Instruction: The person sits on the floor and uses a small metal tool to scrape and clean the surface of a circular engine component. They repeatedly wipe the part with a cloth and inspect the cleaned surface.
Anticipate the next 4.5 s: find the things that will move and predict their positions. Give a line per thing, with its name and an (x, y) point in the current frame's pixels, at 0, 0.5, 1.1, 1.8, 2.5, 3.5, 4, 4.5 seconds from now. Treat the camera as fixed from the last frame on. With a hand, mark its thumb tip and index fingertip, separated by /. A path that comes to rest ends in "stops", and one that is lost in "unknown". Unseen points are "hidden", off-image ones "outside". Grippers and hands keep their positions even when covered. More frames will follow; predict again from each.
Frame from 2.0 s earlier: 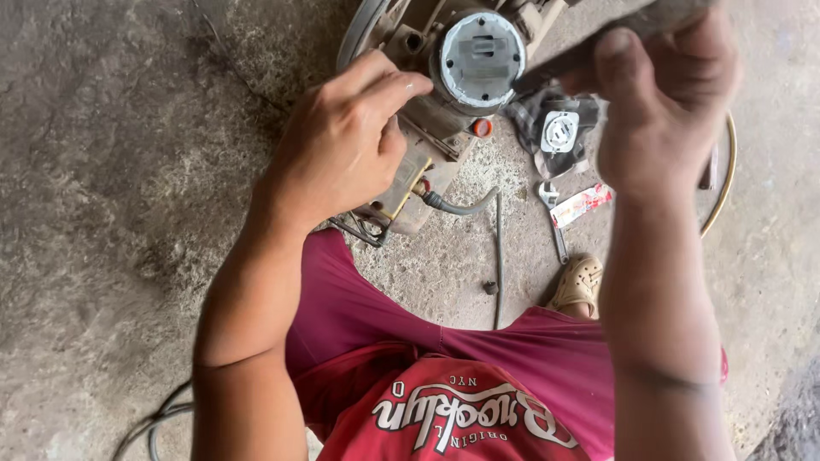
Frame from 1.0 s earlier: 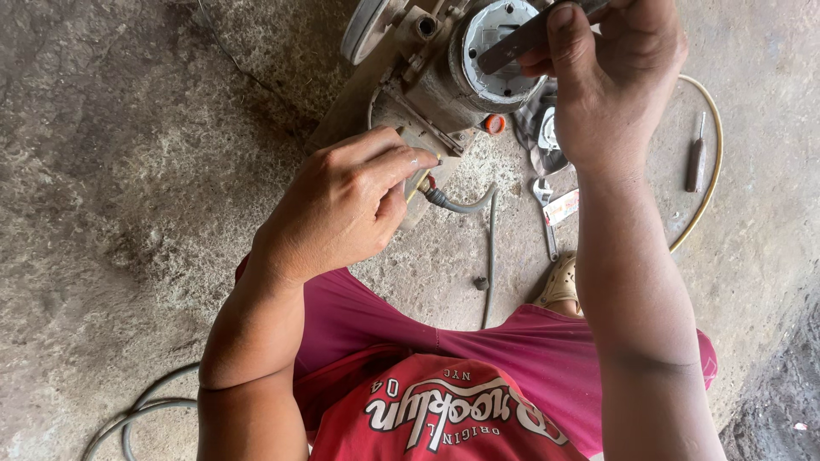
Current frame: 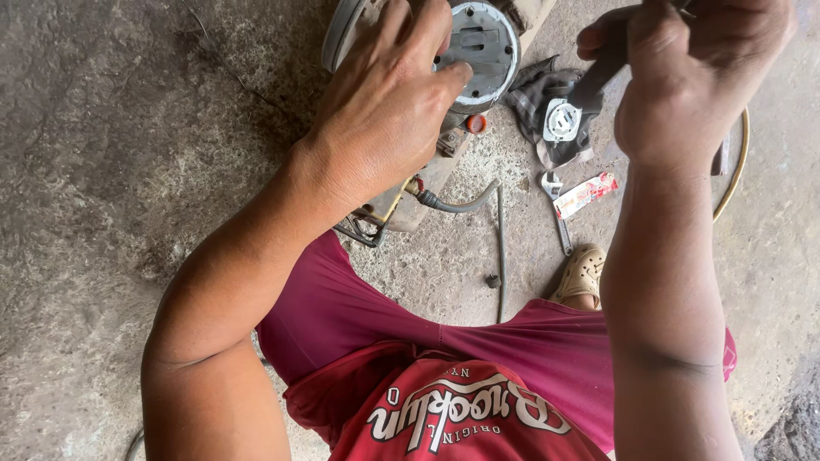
flat metal scraper blade: (612, 59) (539, 45) (535, 29) (534, 34) (521, 34) (514, 27) (534, 21) (526, 24)
left hand: (443, 86)/(453, 77) (425, 89)/(437, 78) (415, 82)/(436, 73) (427, 86)/(440, 71) (407, 81)/(433, 70) (408, 87)/(451, 73) (416, 88)/(457, 73) (419, 93)/(459, 77)
right hand: (663, 11)/outside (496, 73)/(525, 43) (493, 54)/(516, 36) (496, 59)/(514, 33) (492, 59)/(512, 37) (495, 51)/(510, 38) (500, 48)/(520, 29) (493, 50)/(514, 30)

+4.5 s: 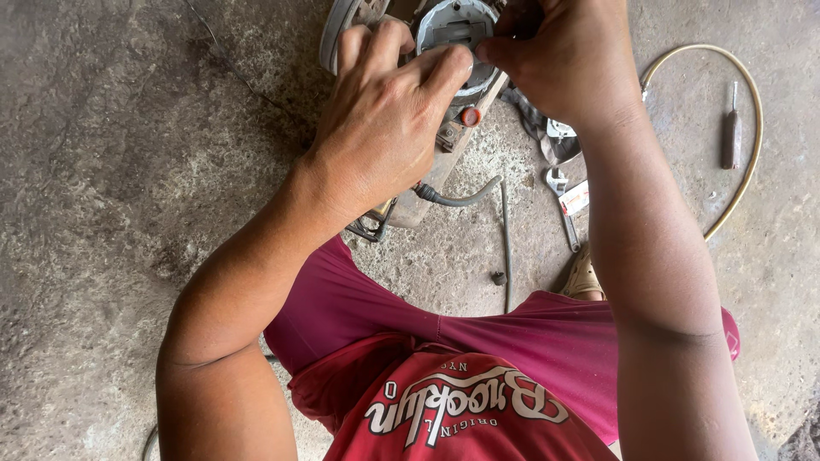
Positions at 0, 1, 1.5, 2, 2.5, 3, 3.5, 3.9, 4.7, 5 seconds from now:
flat metal scraper blade: (520, 19) (531, 19) (525, 23) (530, 19) (524, 22) outside (779, 219) (627, 225) (577, 208) (596, 206)
left hand: (416, 90)/(454, 72) (407, 91)/(446, 79) (411, 90)/(448, 76) (411, 90)/(447, 74) (411, 87)/(450, 76) (378, 107)/(423, 53) (449, 211)/(464, 189) (406, 247)/(394, 233) (462, 276)/(467, 256) (509, 183)/(509, 154)
right hand: (489, 46)/(509, 25) (499, 43)/(509, 24) (494, 46)/(509, 31) (495, 50)/(510, 28) (494, 46)/(509, 31) (539, 32)/(539, 14) (757, 210)/(751, 196) (609, 235)/(601, 237) (576, 218)/(577, 212) (572, 150)/(564, 133)

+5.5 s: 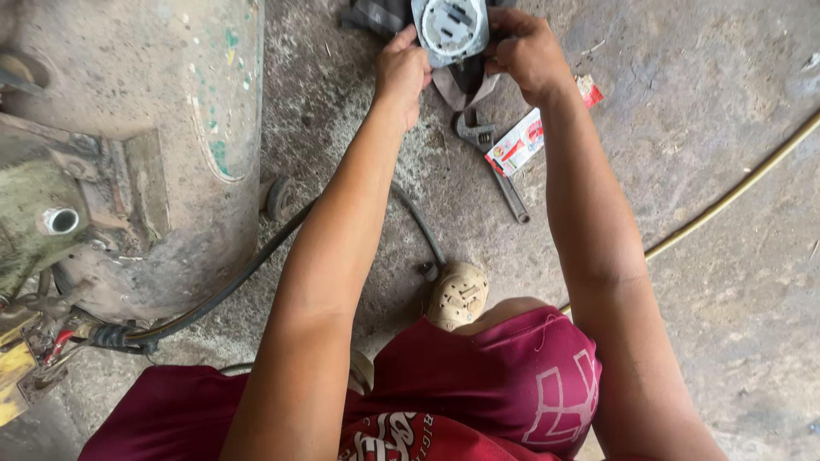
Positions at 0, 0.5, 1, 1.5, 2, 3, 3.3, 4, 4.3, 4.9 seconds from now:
square metal cylinder head with white sealant ring: (451, 24) (456, 39) (501, 76) (612, 26) outside (629, 75) (599, 106) hidden hidden outside
left hand: (437, 51)/(421, 0) (424, 48)/(421, 7) (432, 117)/(445, 57) (303, 185)/(393, 135) (183, 362)/(265, 340) unknown
right hand: (483, 43)/outside (499, 4)/outside (574, 35)/(501, 23) outside outside (784, 236)/(712, 110) (703, 77)/outside (815, 82)/(700, 12) outside/(725, 99) outside

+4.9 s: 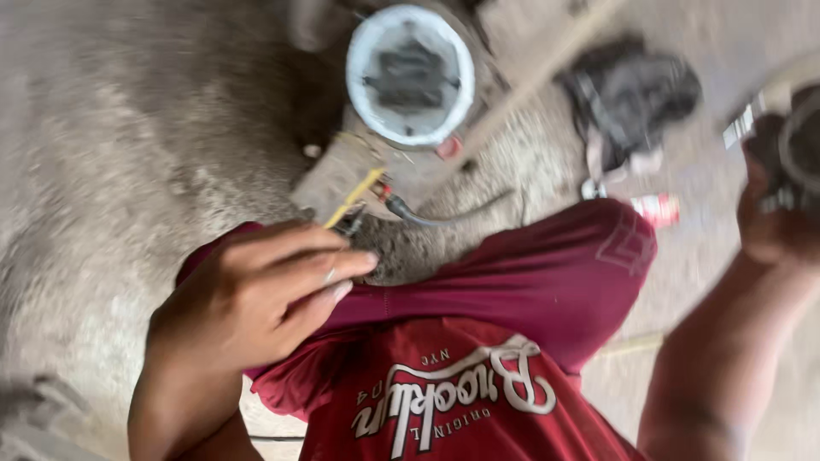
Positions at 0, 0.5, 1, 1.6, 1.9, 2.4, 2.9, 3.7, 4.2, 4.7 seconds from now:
square metal cylinder head with white sealant ring: (799, 151) (792, 128) outside (809, 154) (804, 162) (805, 155) (814, 147) (815, 144) (812, 145) (799, 152)
thin metal reed valve strip: (417, 103) (417, 103) (417, 103) (427, 112) (433, 111) (432, 113) (435, 115) (434, 115) (434, 119) (426, 120)
left hand: (340, 287)/(361, 262) (350, 172)/(391, 125) (359, 162)/(395, 112) (369, 158)/(418, 125) (388, 146)/(440, 129) (393, 150)/(433, 147) (388, 151)/(433, 146) (386, 156)/(435, 145) (395, 166)/(432, 144) (380, 177)/(425, 149)
right hand: outside/(789, 123) outside/(806, 92) outside outside outside outside outside outside outside outside/(811, 126)

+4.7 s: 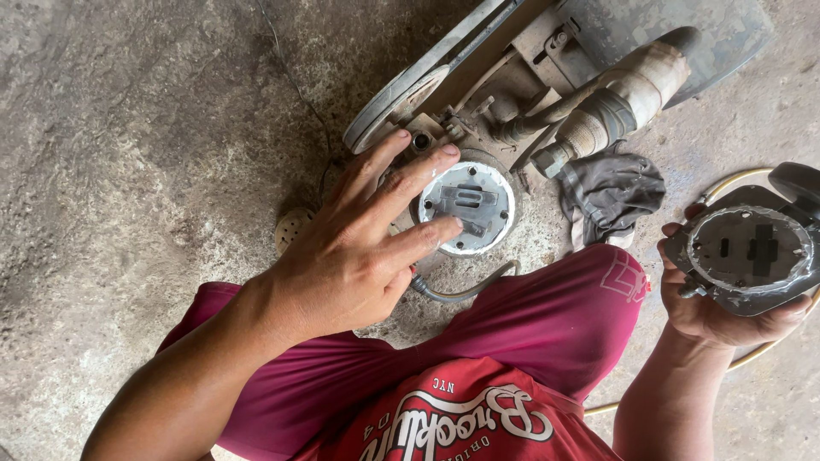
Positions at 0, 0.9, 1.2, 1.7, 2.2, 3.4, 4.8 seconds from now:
square metal cylinder head with white sealant ring: (750, 250) (597, 186) (613, 187) (628, 197) stops
dark gray cloth: (611, 195) (611, 195) (611, 195) (561, 175) (600, 162) (603, 179) (603, 179)
thin metal reed valve strip: (469, 227) hidden hidden hidden hidden (480, 205) (463, 209)
left hand: (403, 254)/(448, 234) (386, 260)/(414, 233) (510, 342)/(538, 319) (559, 159)/(551, 133) (561, 193)/(580, 158) (429, 243)/(456, 206) (441, 254)/(455, 223)
right hand: (812, 300)/(755, 225) (624, 190)/(589, 169) (638, 192)/(606, 170) (673, 194)/(631, 182) (576, 156)/(575, 160) (536, 264)/(481, 215) (515, 277)/(459, 222)

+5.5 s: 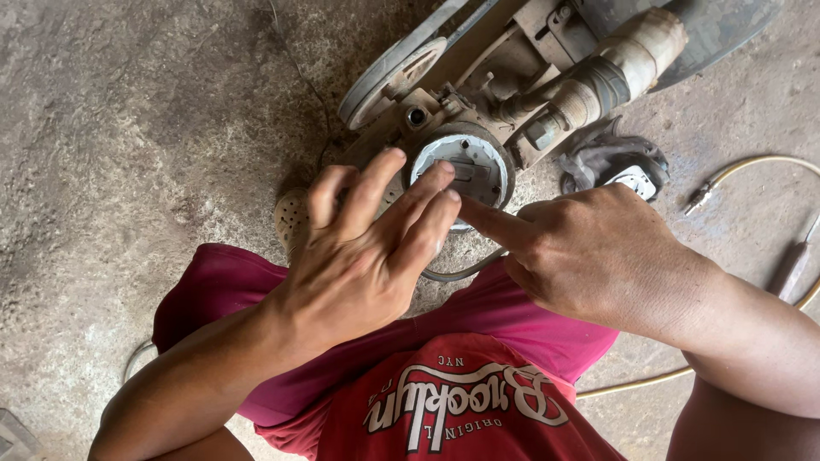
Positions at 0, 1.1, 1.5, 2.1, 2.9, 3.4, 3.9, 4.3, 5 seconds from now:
thin metal reed valve strip: (464, 190) (487, 178) (491, 173) (495, 172) hidden hidden hidden hidden hidden
left hand: (438, 230)/(445, 191) (392, 204)/(413, 170) (407, 212)/(427, 166) (411, 213)/(434, 177) (430, 214)/(449, 179) (440, 202)/(449, 176) (475, 177)/(465, 167) (464, 192)/(455, 199) (478, 212)/(471, 174)
right hand: (508, 248)/(453, 203) (487, 188)/(499, 181) (499, 171)/(509, 168) (492, 176)/(519, 172) (512, 173)/(545, 172) (511, 169)/(540, 168) (503, 178)/(529, 167) (507, 163)/(541, 178) (521, 173)/(527, 166)

